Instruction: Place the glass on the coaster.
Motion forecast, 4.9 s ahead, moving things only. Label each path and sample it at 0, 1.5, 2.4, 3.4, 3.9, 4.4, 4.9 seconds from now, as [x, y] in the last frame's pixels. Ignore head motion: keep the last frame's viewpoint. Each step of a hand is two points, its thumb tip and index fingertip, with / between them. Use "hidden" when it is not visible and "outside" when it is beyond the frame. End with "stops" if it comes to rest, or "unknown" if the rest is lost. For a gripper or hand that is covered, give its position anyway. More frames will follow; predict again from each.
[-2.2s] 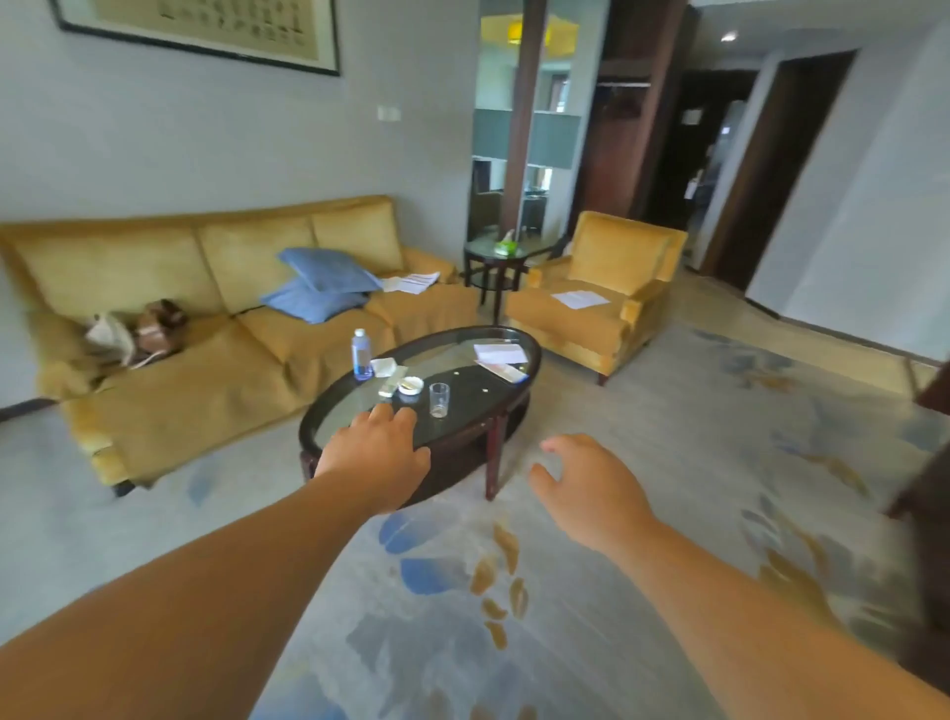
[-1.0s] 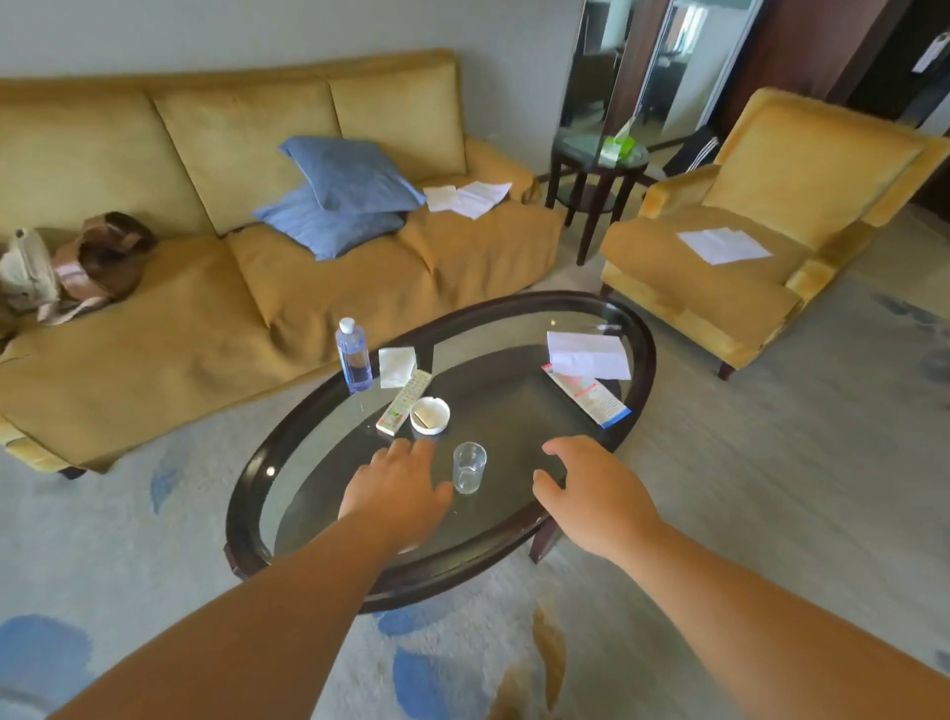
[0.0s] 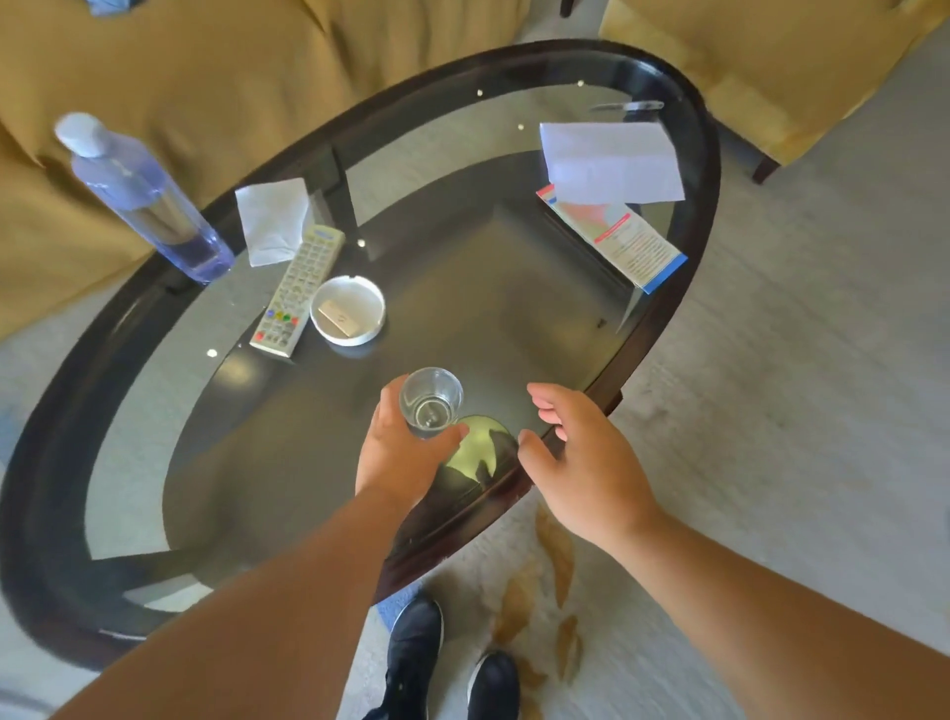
clear drinking glass: [432, 402] hidden hidden hidden hidden outside outside

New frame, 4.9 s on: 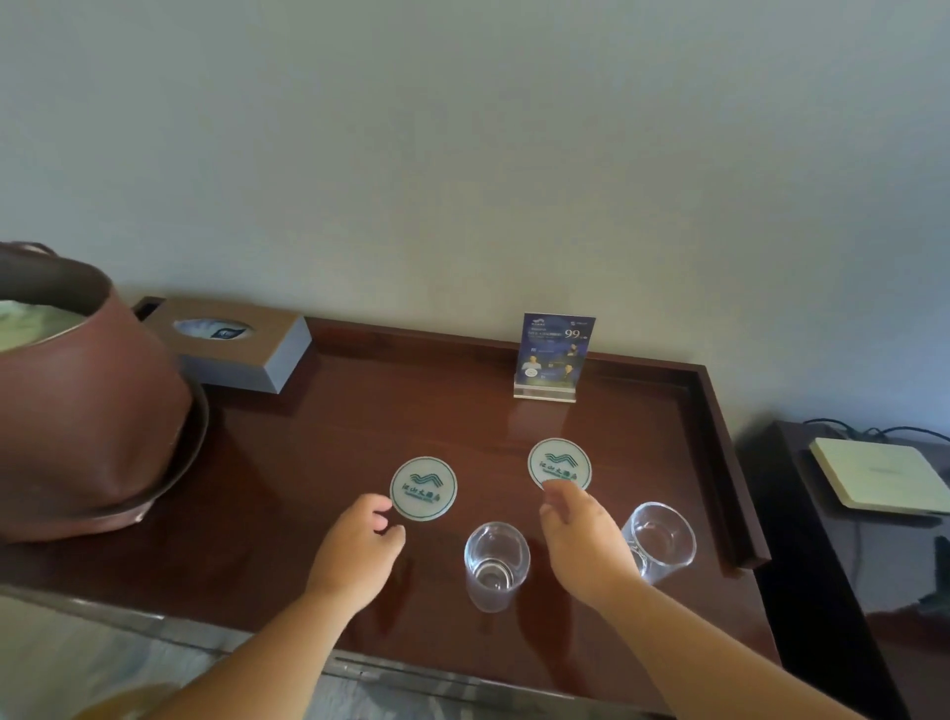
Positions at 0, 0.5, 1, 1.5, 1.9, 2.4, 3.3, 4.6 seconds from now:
round white coaster with green logo: [423, 488] [423, 488] [423, 487] [427, 490] [422, 476] [361, 391] [368, 362] [367, 365]
round white coaster with green logo: [560, 466] [560, 466] [556, 464] [556, 469] [546, 453] [459, 396] [434, 374] [432, 376]
left hand: [400, 527]/[394, 504] [406, 447]/[406, 434] [419, 457]/[410, 451] [414, 468]/[401, 458] [394, 452]/[402, 453] [335, 380]/[343, 379] [364, 358]/[358, 344] [363, 381]/[361, 348]
right hand: [546, 502]/[541, 480] [534, 457]/[545, 445] [548, 455]/[586, 453] [555, 468]/[597, 464] [573, 452]/[574, 438] [478, 398]/[481, 387] [432, 383]/[453, 358] [421, 387]/[445, 357]

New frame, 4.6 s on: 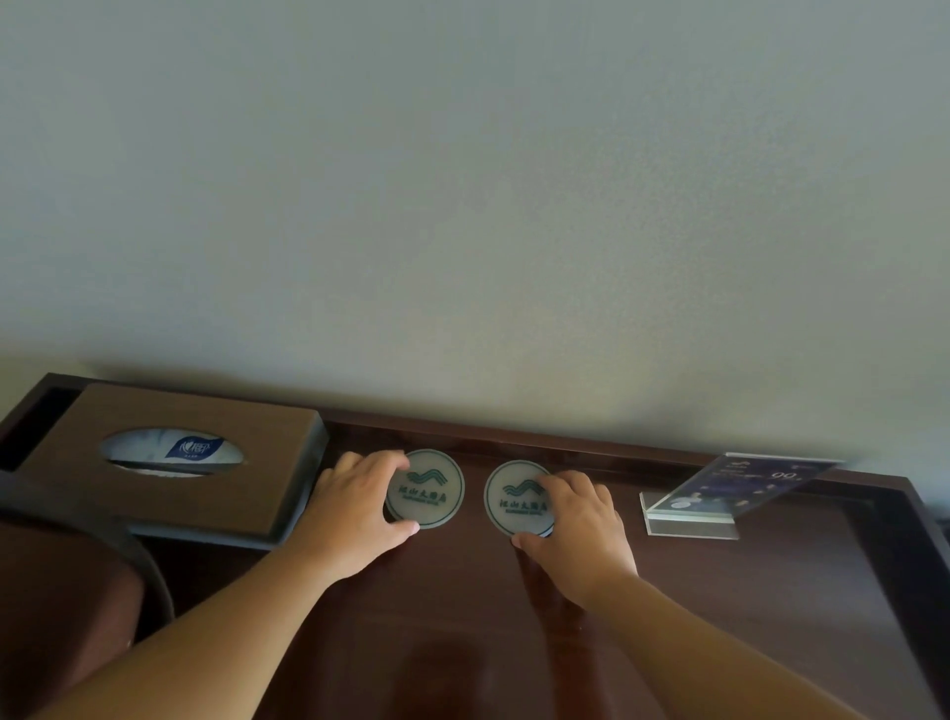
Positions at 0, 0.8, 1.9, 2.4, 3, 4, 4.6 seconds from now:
left hand: [422, 518]/[410, 456] [422, 521]/[406, 462] [438, 518]/[420, 469] [589, 589]/[588, 542] outside outside outside/[410, 694]
right hand: [513, 526]/[537, 466] [510, 525]/[536, 471] [551, 536]/[582, 469] [880, 643]/[893, 558] outside outside outside/[737, 673]

